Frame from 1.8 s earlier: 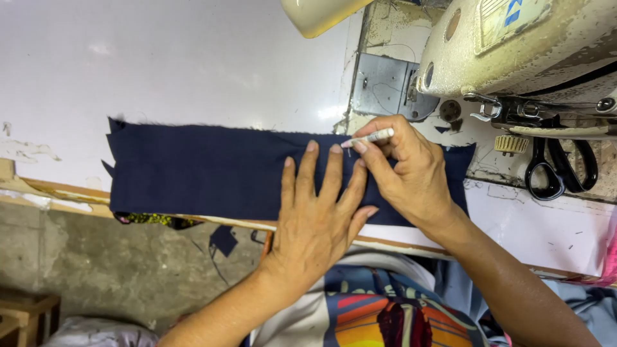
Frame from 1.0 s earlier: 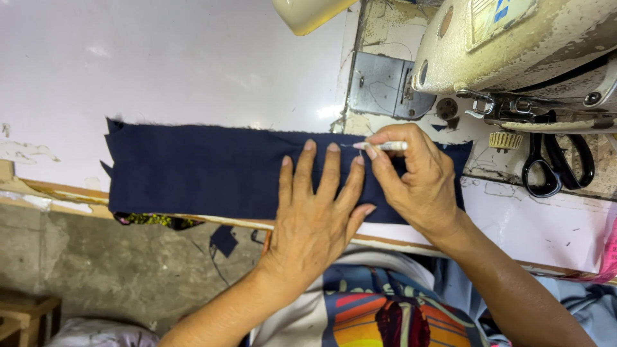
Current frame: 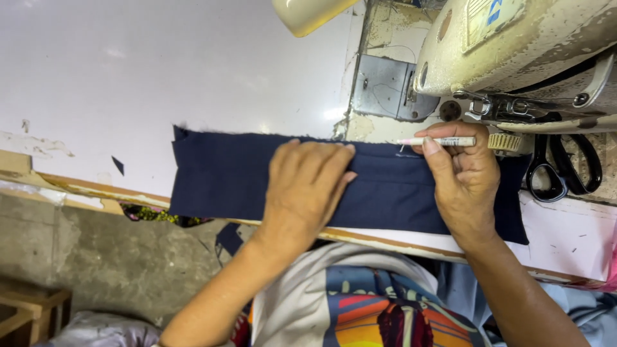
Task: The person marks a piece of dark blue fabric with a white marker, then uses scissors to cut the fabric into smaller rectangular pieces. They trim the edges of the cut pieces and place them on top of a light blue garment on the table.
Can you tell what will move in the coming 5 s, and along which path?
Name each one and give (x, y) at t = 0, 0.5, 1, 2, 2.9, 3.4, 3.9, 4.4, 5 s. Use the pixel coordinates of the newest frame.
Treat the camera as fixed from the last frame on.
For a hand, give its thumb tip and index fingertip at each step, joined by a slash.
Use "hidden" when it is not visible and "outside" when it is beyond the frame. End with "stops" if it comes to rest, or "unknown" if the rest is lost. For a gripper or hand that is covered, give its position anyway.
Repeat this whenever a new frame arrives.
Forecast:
dark blue fabric strip: (349, 188) (347, 184) (349, 185) (348, 192) (351, 192) (354, 188) (381, 202) (357, 195) (351, 194)
white marker: (437, 142) (435, 142) (433, 142) (433, 143) (430, 144) (425, 151) (427, 140) (411, 125) (402, 136)
left hand: (352, 171)/(349, 149) (342, 165)/(334, 159) (346, 162)/(332, 161) (324, 158)/(307, 156) (355, 184)/(355, 151) (375, 204)/(375, 151) (383, 205)/(381, 161) (348, 178)/(360, 162) (346, 165)/(336, 159)
right hand: (430, 141)/(435, 133) (427, 142)/(434, 134) (425, 142)/(433, 135) (426, 140)/(435, 135) (422, 142)/(432, 134) (418, 152)/(424, 143) (422, 143)/(426, 132) (402, 122)/(405, 119) (398, 138)/(400, 129)

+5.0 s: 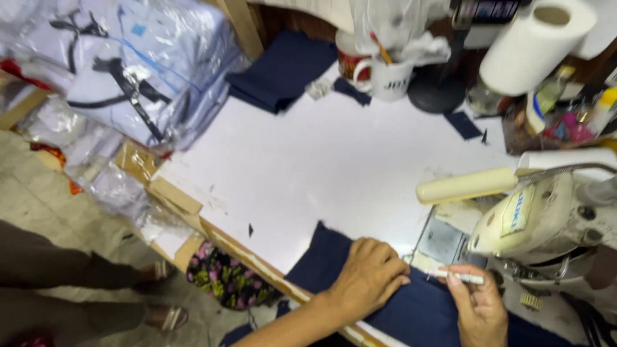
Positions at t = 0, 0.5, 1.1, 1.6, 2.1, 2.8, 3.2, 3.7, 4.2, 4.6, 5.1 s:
dark blue fabric strip: (410, 304) (404, 287) (410, 294) (402, 281) (438, 310) (439, 298) (435, 297) (439, 301) (470, 320) stops
white marker: (455, 277) (456, 271) (456, 271) (454, 269) (481, 277) (481, 274) (454, 275) (503, 298) (473, 281) (471, 280) (466, 281)
left hand: (410, 279)/(404, 272) (414, 274)/(405, 271) (415, 271)/(403, 270) (406, 263)/(400, 262) (407, 297)/(422, 282) (429, 300)/(428, 274) (427, 302)/(434, 277) (431, 305)/(438, 280) (443, 308)/(451, 290) (425, 281)/(420, 267) (424, 272)/(413, 271)
right hand: (451, 277)/(454, 270) (450, 271)/(450, 265) (452, 271)/(453, 263) (449, 266)/(446, 263) (478, 277)/(477, 271) (475, 276)/(475, 267) (449, 277)/(451, 269) (498, 296)/(502, 294) (468, 280)/(469, 274) (467, 280)/(468, 274) (462, 282)/(463, 275)

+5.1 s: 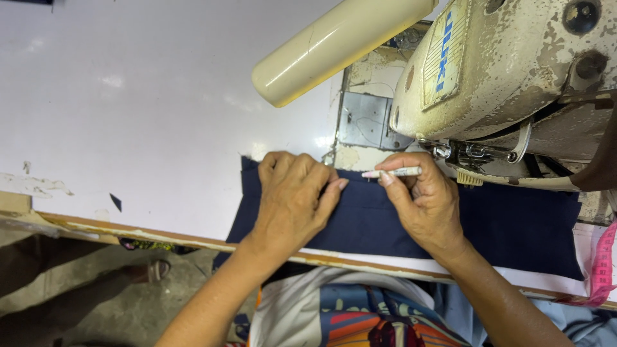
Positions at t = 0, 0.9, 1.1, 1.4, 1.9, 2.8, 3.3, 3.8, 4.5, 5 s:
dark blue fabric strip: (405, 219) (424, 222) (430, 225) (438, 223) (441, 222) (449, 222) (459, 228) (448, 223) (448, 223) (466, 226)
white marker: (392, 173) (410, 186) (409, 168) (407, 171) (400, 173) (380, 186) (396, 171) (391, 176) (372, 184) (394, 196)
left hand: (343, 183)/(331, 186) (368, 188)/(357, 184) (369, 192)/(360, 175) (348, 192)/(339, 178) (343, 185)/(338, 184) (346, 184)/(330, 184) (355, 193)/(340, 187) (333, 186)/(321, 184) (332, 185)/(321, 181) (348, 187)/(337, 185)
right hand: (389, 175)/(389, 167) (399, 186)/(404, 178) (407, 168)/(404, 160) (400, 171)/(402, 162) (393, 173)/(394, 166) (373, 186)/(371, 184) (390, 170)/(391, 163) (386, 177)/(388, 168) (365, 185)/(367, 178) (385, 195)/(389, 189)

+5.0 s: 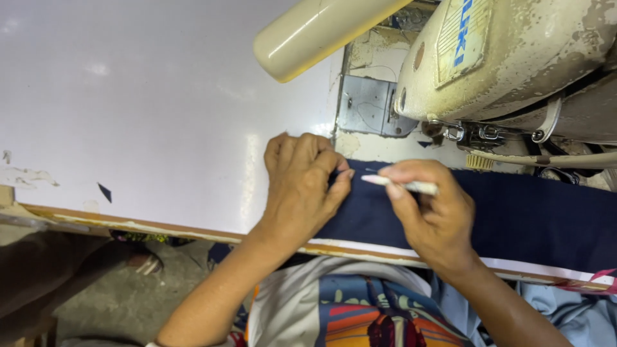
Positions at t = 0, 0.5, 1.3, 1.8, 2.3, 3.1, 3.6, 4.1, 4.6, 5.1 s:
dark blue fabric strip: (472, 214) (456, 213) (443, 216) (444, 215) (448, 214) (446, 216) (446, 218) (443, 215) (445, 216) (442, 210)
white marker: (400, 184) (388, 164) (384, 166) (382, 167) (377, 169) (372, 179) (342, 167) (339, 173) (336, 171) (380, 181)
left hand: (351, 175)/(341, 173) (325, 179)/(317, 169) (313, 180)/(307, 170) (314, 170)/(303, 168) (322, 168)/(323, 165) (368, 231)/(343, 181) (364, 229)/(342, 180) (362, 231)/(342, 181) (362, 230)/(341, 178) (338, 214)/(323, 163)
right hand: (391, 183)/(395, 176) (384, 163)/(386, 156) (380, 166)/(383, 159) (378, 166)/(379, 161) (370, 169)/(372, 162) (368, 178)/(363, 173) (341, 169)/(334, 160) (338, 174)/(334, 171) (332, 171)/(327, 170) (371, 188)/(367, 173)

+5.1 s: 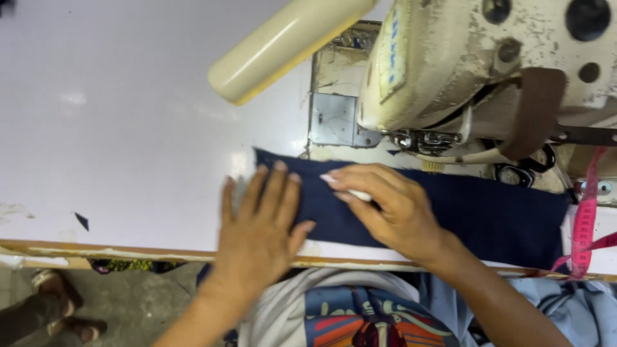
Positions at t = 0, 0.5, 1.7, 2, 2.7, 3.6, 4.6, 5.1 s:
dark blue fabric strip: (410, 210) (292, 169) (210, 160) (208, 157) (203, 146) (191, 145) (187, 158) (190, 159)
white marker: (347, 188) hidden hidden hidden hidden hidden (488, 142) (488, 142)
black scissors: (521, 169) (521, 169) (521, 169) (521, 169) (521, 169) (505, 160) (417, 315) (401, 302)
left hand: (314, 224)/(295, 175) (295, 180)/(282, 132) (349, 230)/(349, 207) (338, 225)/(330, 195) (343, 214)/(341, 201) (344, 226)/(335, 203) (348, 209)/(333, 197) (348, 208)/(334, 194)
right hand: (340, 195)/(334, 182) (491, 135)/(499, 153) (416, 211)/(393, 193) (402, 225)/(367, 210) (384, 295)/(391, 278) (508, 179)/(521, 152) outside/(405, 298) outside/(390, 287)

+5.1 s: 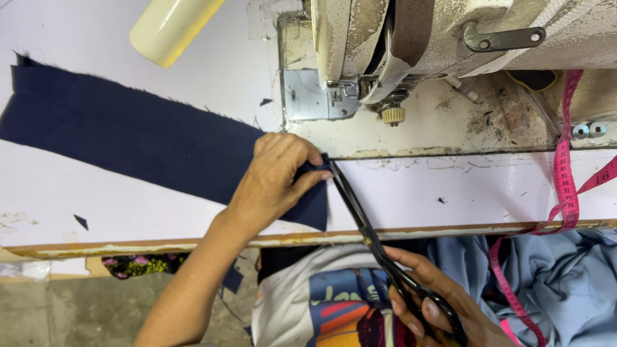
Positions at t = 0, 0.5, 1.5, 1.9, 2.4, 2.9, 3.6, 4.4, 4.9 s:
dark blue fabric strip: (166, 143) (166, 144) (168, 148) (174, 149) (172, 148) (172, 147) (185, 149) (180, 144) (179, 142)
black scissors: (386, 258) (384, 261) (423, 244) (429, 250) (427, 249) (424, 246) (423, 245) (405, 257) (408, 254)
left hand: (329, 176)/(314, 164) (330, 177)/(313, 167) (332, 199)/(325, 182) (319, 219)/(326, 196) (319, 220)/(327, 197) (318, 222)/(325, 196) (302, 229)/(324, 213) (301, 194)/(310, 181) (290, 190)/(295, 195)
right hand: (424, 301)/(383, 252) (398, 296)/(383, 247) (451, 263)/(417, 229) (474, 283)/(432, 243) (450, 290)/(423, 237) (450, 289)/(424, 239) (459, 295)/(436, 243) (439, 300)/(411, 253) (449, 302)/(421, 252)

